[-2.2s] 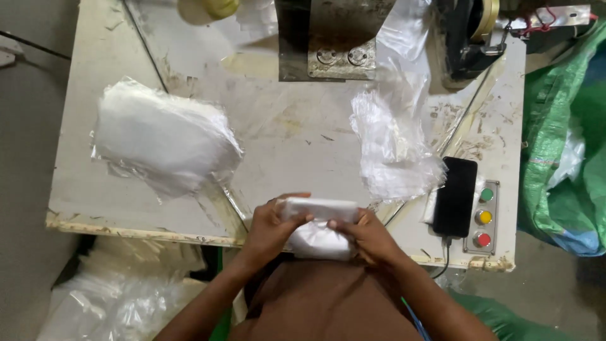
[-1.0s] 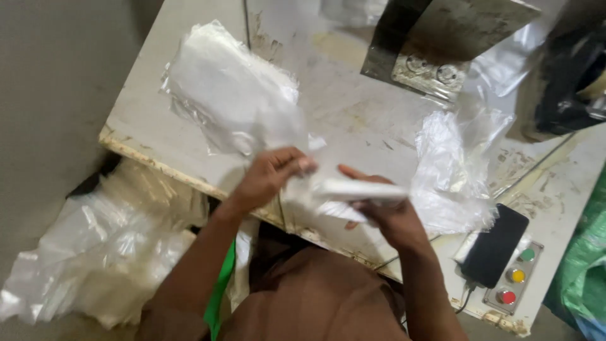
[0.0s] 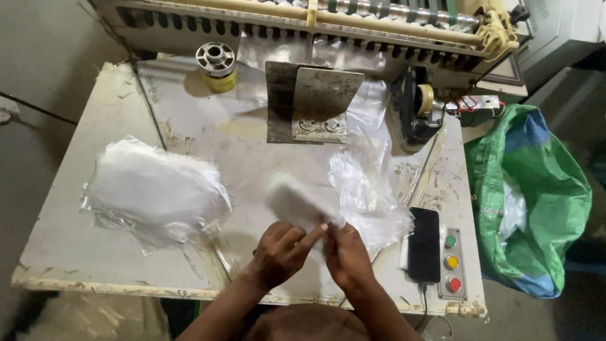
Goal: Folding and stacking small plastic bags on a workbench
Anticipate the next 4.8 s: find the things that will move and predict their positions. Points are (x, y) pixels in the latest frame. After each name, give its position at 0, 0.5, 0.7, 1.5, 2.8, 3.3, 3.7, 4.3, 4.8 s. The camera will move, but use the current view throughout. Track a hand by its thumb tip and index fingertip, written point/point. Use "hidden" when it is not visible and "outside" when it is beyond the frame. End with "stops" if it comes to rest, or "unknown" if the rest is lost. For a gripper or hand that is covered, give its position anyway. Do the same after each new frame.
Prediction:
bundle of small clear plastic bags: (303, 208) (304, 236) (302, 237) (296, 237) (316, 246) (316, 258) (315, 275) (316, 281) (314, 219)
single clear plastic wrapper bag: (301, 207) (309, 233) (307, 234) (301, 227) (318, 231) (317, 241) hidden hidden hidden
left hand: (314, 235)/(319, 225) (304, 239)/(294, 208) (308, 247)/(294, 209) (289, 243)/(281, 216) (331, 292)/(341, 264) (314, 238)/(314, 226) (314, 256)/(313, 257) (317, 258)/(314, 256) (304, 221)/(314, 218)
right hand: (326, 217)/(320, 218) (307, 229)/(308, 238) (313, 222)/(312, 225) (310, 237)/(314, 209) (317, 238)/(309, 222) (329, 236)/(324, 222) (326, 251)/(327, 254) (324, 253)/(327, 257) (370, 171)/(371, 148)

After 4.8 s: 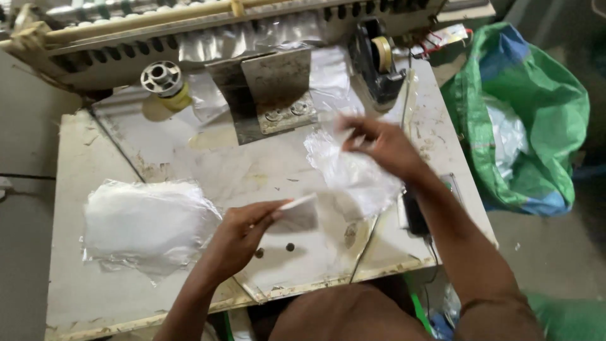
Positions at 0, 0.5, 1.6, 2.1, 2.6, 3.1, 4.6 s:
bundle of small clear plastic bags: (296, 215) (295, 216) (326, 225) stops
bundle of small clear plastic bags: (352, 173) (352, 173) (352, 173) (358, 167) (329, 295) (312, 299) (314, 222)
left hand: (283, 221)/(292, 215) (296, 237)/(303, 224) (319, 204)/(303, 181) (319, 171)/(312, 170) (294, 272)/(305, 271) (296, 314)/(295, 323) (205, 247)/(195, 244)
right hand: (340, 153)/(336, 130) (392, 59)/(385, 71) (355, 163)/(376, 145) (367, 161)/(367, 157) (341, 292)/(318, 277) (329, 289)/(306, 270) (319, 229)/(307, 217)

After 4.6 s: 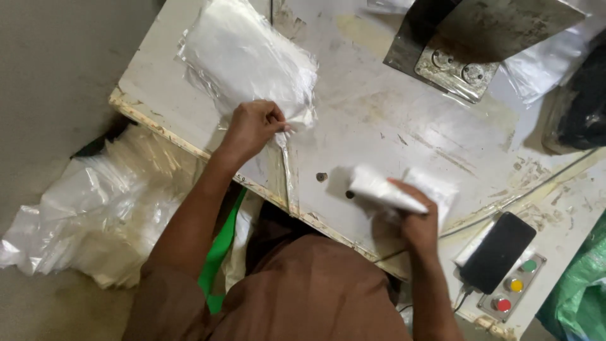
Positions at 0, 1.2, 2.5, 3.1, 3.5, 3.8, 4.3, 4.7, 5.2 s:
bundle of small clear plastic bags: (386, 191) (426, 171) (369, 192) (374, 198) (365, 227) (369, 236) (409, 156) (405, 182) (424, 194)
single clear plastic wrapper bag: (275, 106) (412, 158) (372, 185) (381, 187) hidden hidden hidden hidden hidden
left hand: (286, 133)/(282, 123) (406, 196)/(422, 181) (371, 206)/(390, 172) (368, 199)/(373, 161) (363, 210)/(368, 202) (372, 215)/(384, 196) (382, 173)/(408, 169) (387, 198)/(402, 192) (409, 217)/(422, 214)
right hand: (391, 204)/(391, 184) (415, 190)/(430, 165) (358, 208)/(382, 176) (386, 200)/(397, 179) (382, 211)/(377, 201) (386, 218)/(385, 212) outside outside (452, 201)/(464, 184)

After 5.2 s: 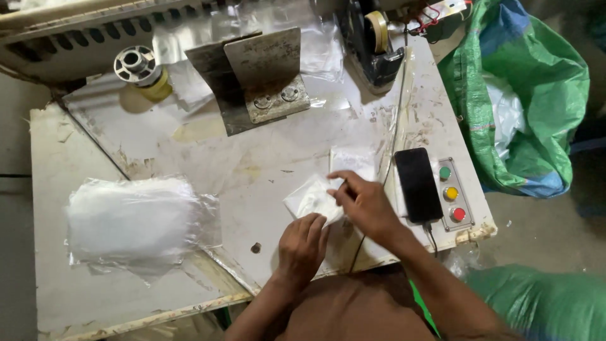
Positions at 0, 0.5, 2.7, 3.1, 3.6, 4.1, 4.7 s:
bundle of small clear plastic bags: (314, 200) (361, 204) hidden hidden hidden hidden hidden
bundle of small clear plastic bags: hidden hidden (166, 84) (166, 84) (176, 62) (310, 42) (334, 93)
bundle of small clear plastic bags: hidden hidden (201, 138) (283, 41) outside (338, 44) (400, 156)
left hand: (323, 223)/(326, 214) (347, 192)/(349, 194) (348, 176)/(397, 168) (290, 189)/(290, 180) (295, 186)/(298, 179) (300, 192)/(302, 187) (385, 129)/(386, 138)
right hand: (334, 187)/(332, 169) (357, 212)/(378, 190) (328, 96)/(339, 76) (319, 62)/(333, 57) (306, 5)/(312, 23) (336, 52)/(337, 52) (407, 175)/(400, 160)

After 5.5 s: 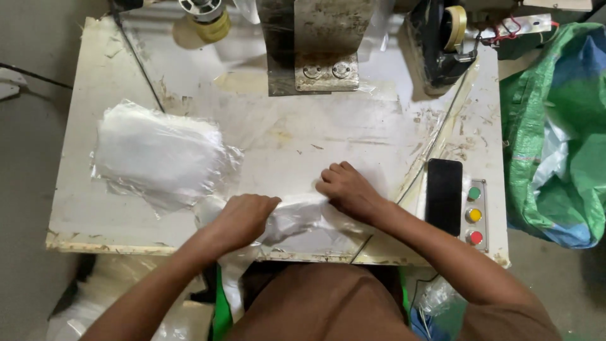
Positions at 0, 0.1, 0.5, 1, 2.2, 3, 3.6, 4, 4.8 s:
bundle of small clear plastic bags: (248, 225) (244, 234) (243, 218) (213, 184) (323, 162) (314, 264) (313, 239) (305, 204) (285, 204)
bundle of small clear plastic bags: (341, 210) (346, 215) (349, 211) (385, 184) (376, 136) stops
left hand: (271, 221)/(269, 219) (267, 217)/(272, 215) (268, 208)/(266, 211) (230, 189)/(230, 188) (309, 176)/(308, 169) (298, 267)/(301, 279) (307, 227)/(299, 222) (299, 200)/(292, 181) (251, 189)/(257, 184)
right hand: (317, 201)/(323, 190) (325, 201)/(334, 202) (331, 197)/(334, 199) (358, 174)/(367, 175) (326, 167)/(329, 164) (334, 269)/(314, 237) (321, 246)/(320, 236) (326, 221)/(331, 210) (293, 210)/(293, 188)

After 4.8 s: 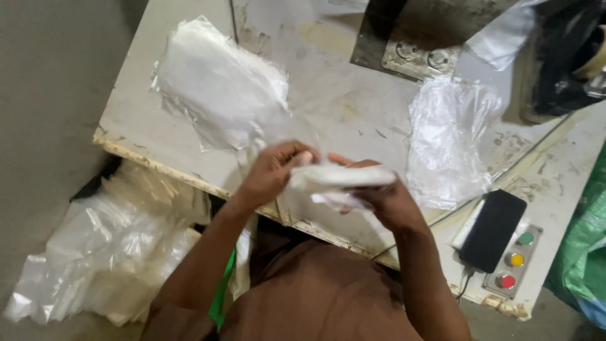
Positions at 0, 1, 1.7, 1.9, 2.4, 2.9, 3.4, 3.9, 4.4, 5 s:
bundle of small clear plastic bags: (343, 183) (381, 144) (356, 186) (349, 183) (348, 191) (348, 228) (352, 230) (371, 213) (367, 183) (389, 180)
single clear plastic wrapper bag: (279, 144) (381, 144) (372, 188) (365, 179) (356, 180) hidden hidden hidden hidden hidden
left hand: (311, 154)/(317, 152) (383, 201)/(405, 198) (361, 204)/(355, 159) (348, 201)/(350, 165) (335, 192)/(336, 159) (344, 212)/(344, 203) (353, 212)/(346, 210) (365, 189)/(372, 189) (353, 201)/(377, 195) (389, 206)/(398, 201)
right hand: (345, 191)/(352, 168) (390, 184)/(390, 169) (400, 178)/(404, 156) (330, 208)/(343, 174) (355, 193)/(367, 167) (356, 206)/(353, 200) (360, 214)/(356, 216) (401, 184)/(404, 164) (594, 72)/(569, 86) (442, 178)/(444, 175)

